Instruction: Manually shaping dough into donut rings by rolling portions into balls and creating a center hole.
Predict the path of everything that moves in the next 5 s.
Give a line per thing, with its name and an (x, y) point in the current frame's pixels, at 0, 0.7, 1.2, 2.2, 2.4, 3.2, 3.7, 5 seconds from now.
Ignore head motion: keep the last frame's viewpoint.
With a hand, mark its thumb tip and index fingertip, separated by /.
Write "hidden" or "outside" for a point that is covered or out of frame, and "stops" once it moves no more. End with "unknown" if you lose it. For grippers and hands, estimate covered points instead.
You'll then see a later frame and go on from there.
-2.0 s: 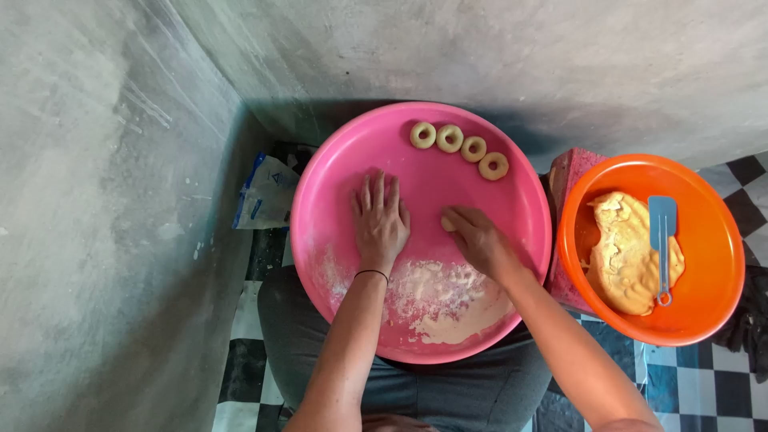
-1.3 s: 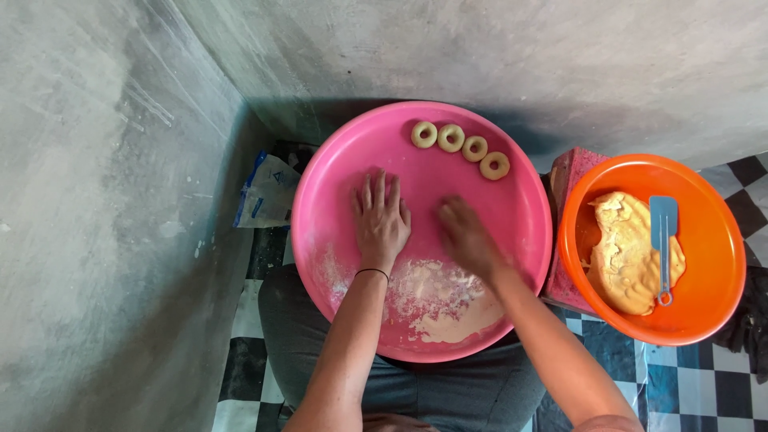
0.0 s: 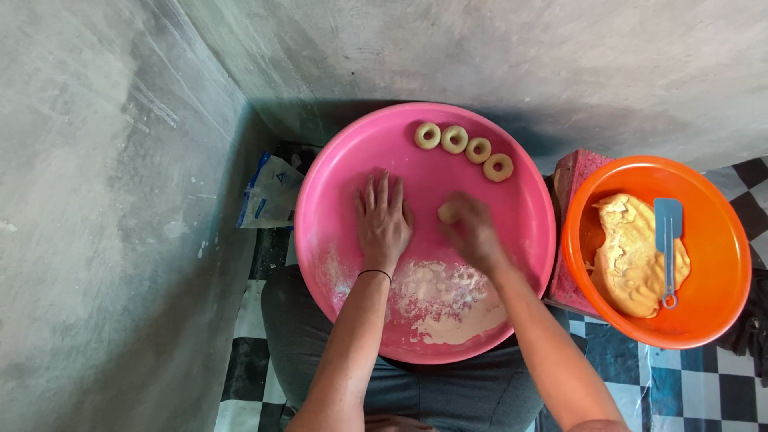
small pale dough ball: (449, 212) hidden hidden hidden (489, 198) (505, 188) hidden (452, 211)
right hand: (437, 219)/(439, 206) (450, 207)/(446, 203) (451, 213)/(449, 203) (433, 224)/(431, 204) (480, 195)/(494, 178) (497, 189)/(511, 174) (434, 216)/(430, 205) (464, 207)/(463, 184)

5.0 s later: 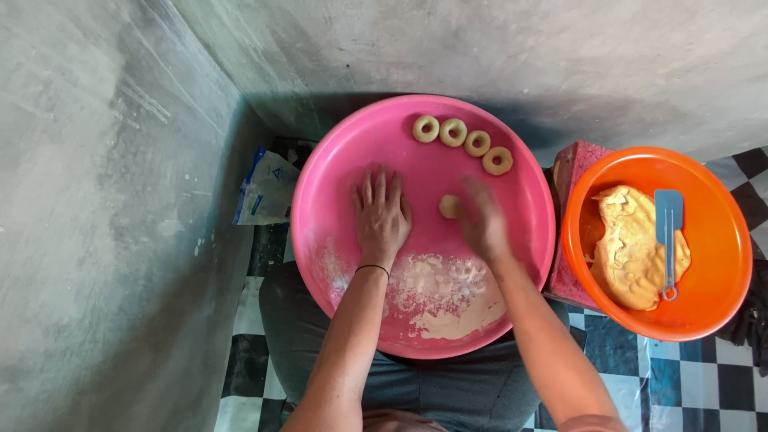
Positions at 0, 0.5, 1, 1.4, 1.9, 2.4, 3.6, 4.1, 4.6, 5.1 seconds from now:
small pale dough ball: (450, 206) (488, 189) hidden hidden hidden (449, 206) (480, 183) (462, 193) (446, 202) (464, 190)
right hand: (462, 202)/(461, 179) (476, 186)/(485, 164) (429, 218)/(426, 212) (460, 194)/(456, 191) (425, 219)/(418, 208) (485, 182)/(503, 157) (467, 179)/(473, 169) (422, 216)/(422, 199) (440, 206)/(452, 181) (478, 174)/(453, 183)

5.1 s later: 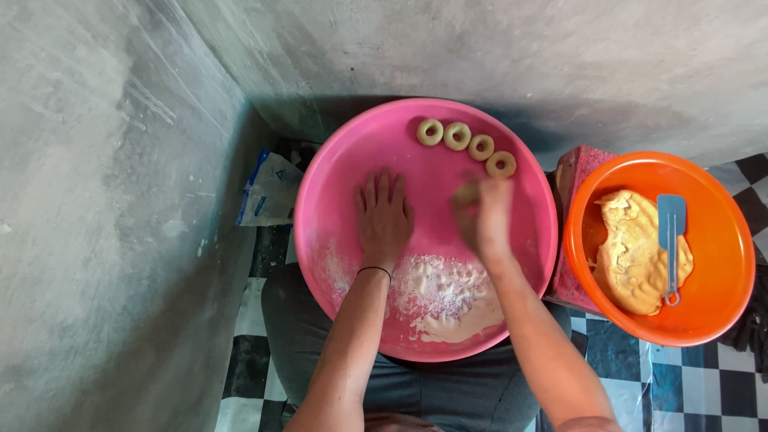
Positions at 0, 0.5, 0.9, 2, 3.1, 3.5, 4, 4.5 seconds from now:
small pale dough ball: (468, 194) (456, 202) (507, 184) (454, 206) (455, 203) (455, 203) (494, 186) (454, 203)
right hand: (482, 178)/(457, 186) (451, 198)/(464, 173) (495, 197)/(500, 170) (472, 190)/(498, 164) (444, 219)/(437, 205) (460, 194)/(476, 164) (493, 185)/(486, 189) (451, 196)/(453, 187)

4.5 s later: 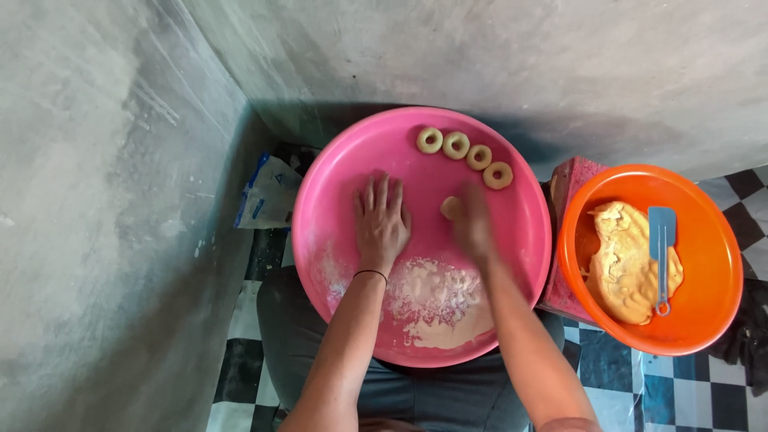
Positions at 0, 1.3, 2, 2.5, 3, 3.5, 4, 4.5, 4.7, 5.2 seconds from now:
small pale dough ball: (452, 208) hidden hidden (438, 218) (438, 218) (438, 218) (438, 218) (440, 211) (441, 208) (444, 202)
right hand: (449, 200)/(452, 191) (423, 210)/(424, 191) (441, 219)/(445, 204) (475, 197)/(485, 168) (452, 272)/(456, 237) (458, 321)/(455, 310) (471, 244)/(475, 219) (409, 219)/(402, 195) (437, 210)/(444, 185) (430, 203)/(442, 191)

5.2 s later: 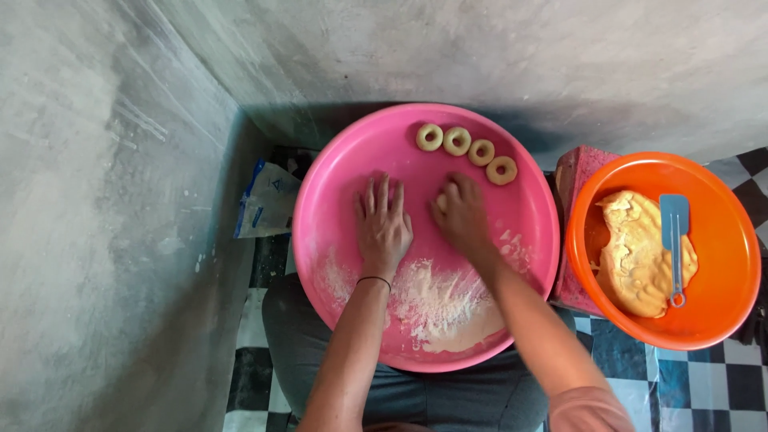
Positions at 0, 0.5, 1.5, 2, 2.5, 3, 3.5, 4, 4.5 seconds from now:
small pale dough ball: (445, 203) (461, 219) (520, 280) (505, 303) (488, 328) (475, 318) (472, 328) (478, 339) (478, 343)
left hand: (401, 209)/(401, 183) (401, 208)/(401, 182) (409, 210)/(416, 200) (448, 249)/(479, 233) (466, 271)/(491, 251) (451, 267)/(486, 241) (443, 270)/(489, 252) (444, 268)/(504, 247) (439, 271)/(499, 250)
right hand: (431, 203)/(443, 191) (435, 191)/(440, 180) (523, 268)/(511, 239) (446, 308)/(446, 253) (470, 334)/(497, 275) (456, 331)/(488, 279) (474, 349)/(488, 308) (460, 378)/(462, 326) (481, 390)/(477, 328)

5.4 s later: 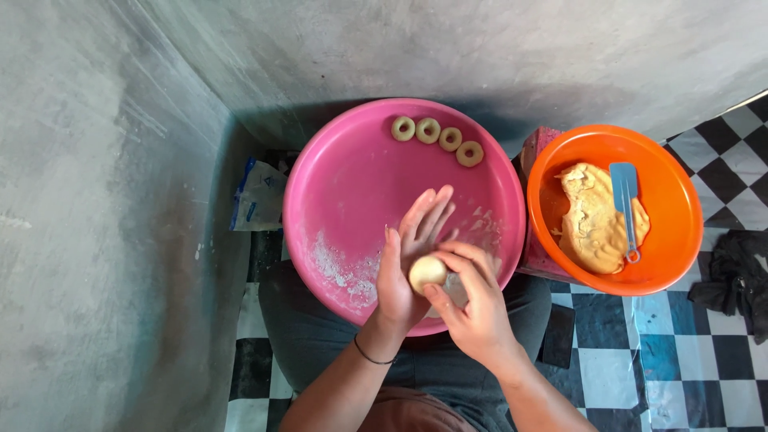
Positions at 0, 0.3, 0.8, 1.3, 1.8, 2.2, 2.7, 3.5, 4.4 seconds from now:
left hand: (394, 231)/(435, 195) (442, 278)/(434, 234) (436, 275)/(431, 253) (436, 272)/(434, 260) (441, 279)/(431, 257) (437, 268)/(433, 259) (436, 269)/(434, 261) (444, 276)/(443, 276) (403, 243)/(428, 223)
right hand: (424, 289)/(433, 258) (432, 278)/(430, 247) (445, 266)/(440, 245) (440, 279)/(438, 246) (449, 270)/(443, 255) (449, 274)/(441, 254) (447, 273)/(445, 253) (455, 270)/(446, 254) (431, 299)/(418, 270)

